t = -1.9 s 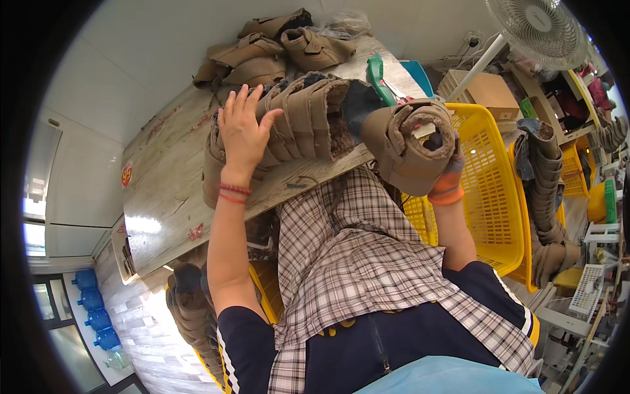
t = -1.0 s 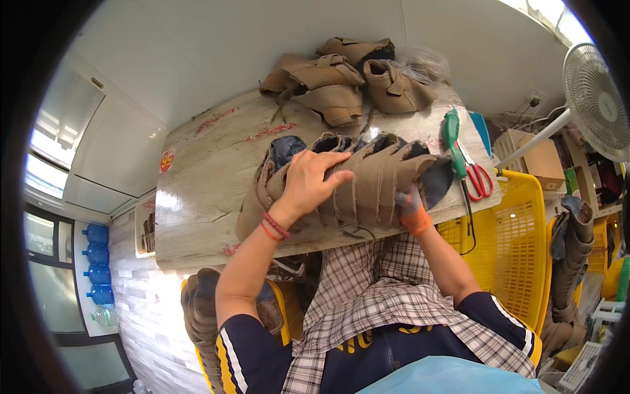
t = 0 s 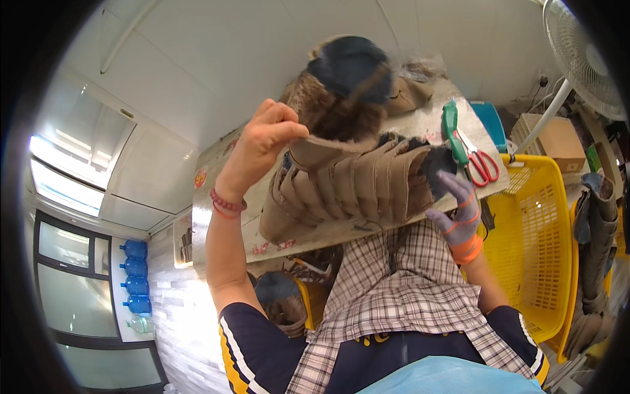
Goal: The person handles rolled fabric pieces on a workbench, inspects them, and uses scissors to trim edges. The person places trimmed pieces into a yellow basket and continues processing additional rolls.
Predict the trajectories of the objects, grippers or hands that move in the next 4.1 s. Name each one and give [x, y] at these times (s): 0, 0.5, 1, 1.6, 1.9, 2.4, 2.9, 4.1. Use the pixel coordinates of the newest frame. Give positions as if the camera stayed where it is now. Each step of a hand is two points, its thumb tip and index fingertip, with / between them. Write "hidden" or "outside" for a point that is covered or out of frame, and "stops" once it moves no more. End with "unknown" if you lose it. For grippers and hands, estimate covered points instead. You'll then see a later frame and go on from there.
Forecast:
stack of nested brown boot uppers: [345, 185] [345, 185] [362, 178] [343, 179] [339, 181] [338, 176] [362, 179] [365, 179]
brown fur-lined boot upper: [337, 98] [427, 210] [460, 225] [468, 211] [457, 198] [447, 175] [446, 185] [451, 175]
brown fur-lined boot upper: [321, 94] [321, 94] [321, 94] [321, 94] [321, 94] [321, 94] [315, 105] [477, 226]
left hand: [295, 134]/[304, 131] [354, 240]/[369, 240] [336, 156]/[333, 137] [412, 173]/[396, 136] [407, 170]/[404, 138] [413, 171]/[409, 143] [321, 128]/[313, 100] [371, 151]/[369, 134]
right hand: [424, 214]/[442, 178] [381, 279]/[385, 242] [470, 231]/[468, 208] [483, 223]/[480, 195] [466, 209]/[469, 181] [415, 177]/[415, 158] [411, 211]/[408, 187] [452, 217]/[463, 200]

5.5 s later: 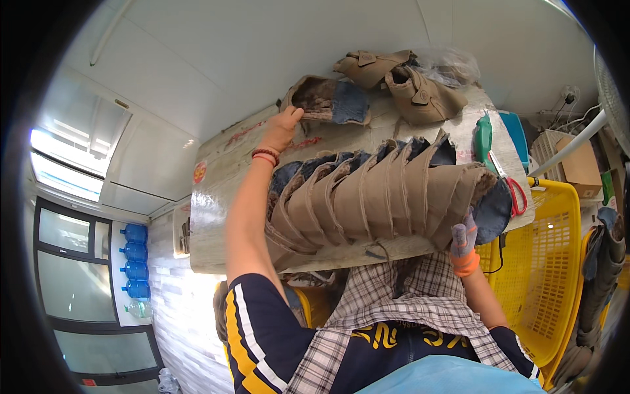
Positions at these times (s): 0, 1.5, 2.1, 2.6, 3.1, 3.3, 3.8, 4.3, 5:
stack of nested brown boot uppers: [369, 200] [359, 176] [365, 180] [382, 190] [365, 185] stops
brown fur-lined boot upper: [325, 100] [514, 272] [484, 199] [486, 210] [476, 202] stops
brown fur-lined boot upper: [423, 96] [423, 96] [423, 96] [421, 101] [367, 73] [430, 183] [366, 274] [366, 290] [374, 291]
red-handled scissors: [512, 191] [512, 191] [512, 191] [512, 191] [512, 191] [512, 191] hidden hidden [456, 289]
left hand: [291, 123]/[298, 118] [452, 187]/[447, 147] [454, 195]/[454, 152] [389, 96]/[392, 86] [283, 93]/[295, 90] [319, 178]/[333, 186] [296, 276]/[301, 280] [315, 290]/[317, 292] [324, 283]/[333, 279]
right hand: [459, 226]/[453, 202] [528, 289]/[528, 246] [460, 203]/[458, 185] [461, 235]/[452, 204] [472, 245]/[494, 219] [445, 253]/[485, 212] [502, 290]/[509, 278] [503, 178]/[501, 167] [470, 282]/[477, 270]

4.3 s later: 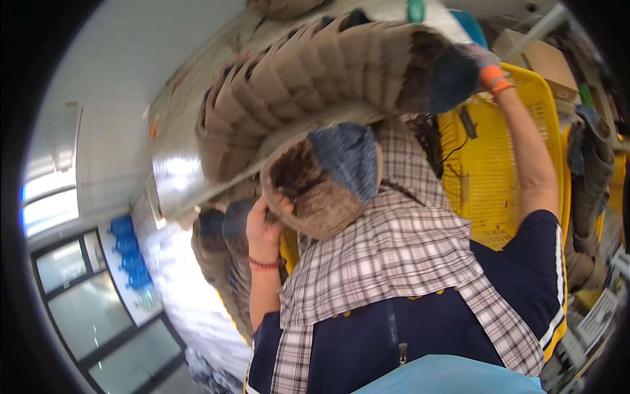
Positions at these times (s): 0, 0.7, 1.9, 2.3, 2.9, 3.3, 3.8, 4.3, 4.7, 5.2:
brown fur-lined boot upper: [323, 179] [333, 183] [336, 182] [321, 182] [309, 177] [303, 179] [423, 140] [438, 77] [435, 66] [430, 63]
brown fur-lined boot upper: [283, 8] [283, 8] [283, 8] [283, 8] [283, 8] [283, 8] [283, 8] [283, 8] [283, 8] [294, 1]
red-handled scissors: hidden [429, 157] [416, 172] [458, 154] [467, 44] [463, 51] [472, 61] stops
left hand: [270, 193]/[271, 195] [280, 186]/[289, 180] [284, 184]/[294, 175] [278, 194]/[279, 195] [253, 193]/[261, 193] [239, 188]/[251, 179] [356, 119]/[365, 109] [337, 38]/[326, 26] [322, 27]/[318, 22] [260, 13]/[262, 5]
right hand: [460, 57]/[456, 47] [443, 158]/[448, 143] [410, 184]/[412, 168] [453, 144]/[458, 134] [467, 51]/[480, 49] [475, 51]/[476, 45] [409, 158]/[416, 140] [402, 80]/[401, 64] [398, 74]/[401, 60] [425, 116]/[418, 91]

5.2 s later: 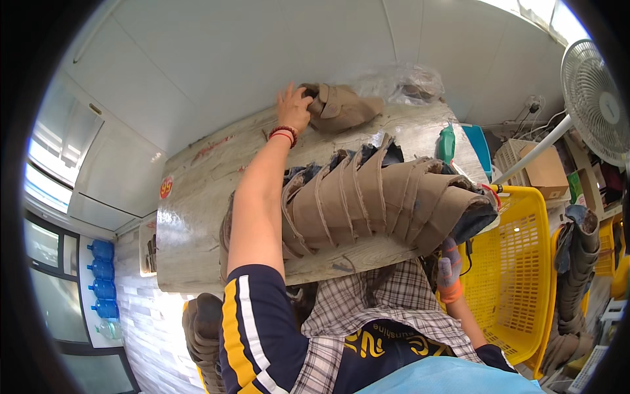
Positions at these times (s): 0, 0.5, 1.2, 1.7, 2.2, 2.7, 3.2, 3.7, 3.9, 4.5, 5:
stack of nested brown boot uppers: [354, 197] [354, 197] [354, 197] [354, 197] [354, 197] [354, 197] [366, 201] [350, 205] [330, 198] [321, 196] [304, 201]
brown fur-lined boot upper: [340, 107] [254, 128] [369, 315] [436, 313] [439, 310] [515, 279] [481, 237] [480, 207] [483, 216] [480, 213] [454, 159]
left hand: [304, 110]/[308, 102] [173, 155]/[185, 143] [291, 285]/[308, 282] [381, 316]/[384, 290] [404, 301]/[411, 291] [391, 303]/[390, 303] [376, 164]/[378, 147] [352, 163]/[356, 147] [205, 270]/[209, 270] [225, 257]/[227, 239] [201, 251]/[208, 230]
right hand: [445, 261]/[441, 232] [451, 270]/[451, 246] [397, 339]/[402, 322] [455, 318]/[438, 297] [475, 306]/[452, 291] [515, 275]/[517, 256] [450, 225]/[452, 208] [458, 211]/[451, 197] [457, 208]/[458, 189] [446, 201]/[446, 180] [432, 168]/[418, 153]

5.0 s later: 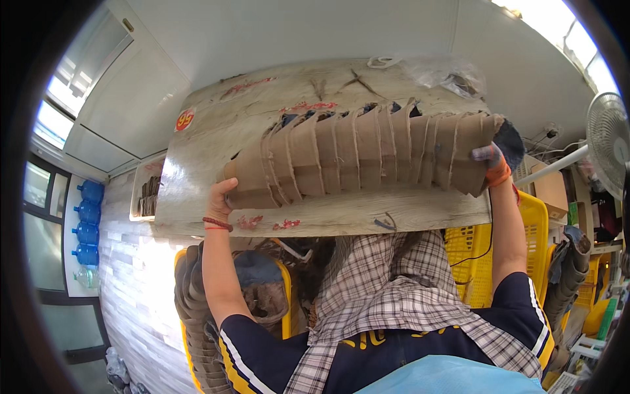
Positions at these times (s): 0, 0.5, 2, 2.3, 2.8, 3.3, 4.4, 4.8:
stack of nested brown boot uppers: [364, 150] [353, 141] [195, 325] [198, 338] [198, 338] [198, 338] [194, 348] [193, 351]
yellow plastic basket: [246, 310] [246, 310] [246, 310] [246, 310] [252, 330] [255, 323] [237, 294] [239, 327]
left hand: [236, 182]/[246, 162] [259, 175]/[271, 163] outside [208, 388]/[197, 391] [305, 271]/[300, 259] [289, 263]/[286, 267] [278, 298]/[277, 290] [267, 330]/[263, 324]
right hand: [474, 153]/[463, 138] [486, 144]/[481, 137] [241, 308]/[234, 287] [339, 276]/[330, 261] [434, 273]/[432, 261] [432, 274]/[431, 265] [440, 274]/[444, 264] [411, 266]/[412, 258]

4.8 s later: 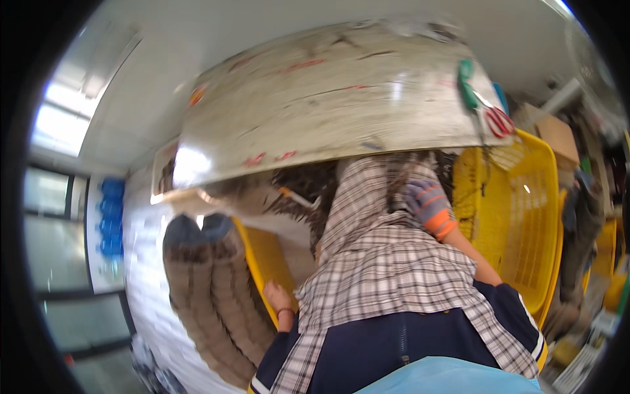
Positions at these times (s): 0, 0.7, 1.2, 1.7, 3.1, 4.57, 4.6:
stack of nested brown boot uppers: [202, 305] [188, 321] [183, 320] [172, 319] hidden hidden hidden
yellow plastic basket: [251, 286] [249, 301] [237, 301] [224, 308] hidden hidden hidden
empty yellow plastic basket: [507, 217] [507, 217] [507, 217] [507, 217] [488, 226] [526, 236] [527, 237]
left hand: [278, 286]/[274, 280] [271, 302]/[266, 291] [254, 306]/[250, 297] [270, 270]/[264, 265] [443, 182]/[447, 177] [485, 243]/[486, 238] [486, 244]/[487, 239]
right hand: [409, 198]/[410, 189] [395, 164]/[388, 149] [384, 155]/[375, 135] [390, 161]/[377, 133] [481, 316]/[485, 314] [522, 362]/[522, 363] [523, 362]/[523, 363]

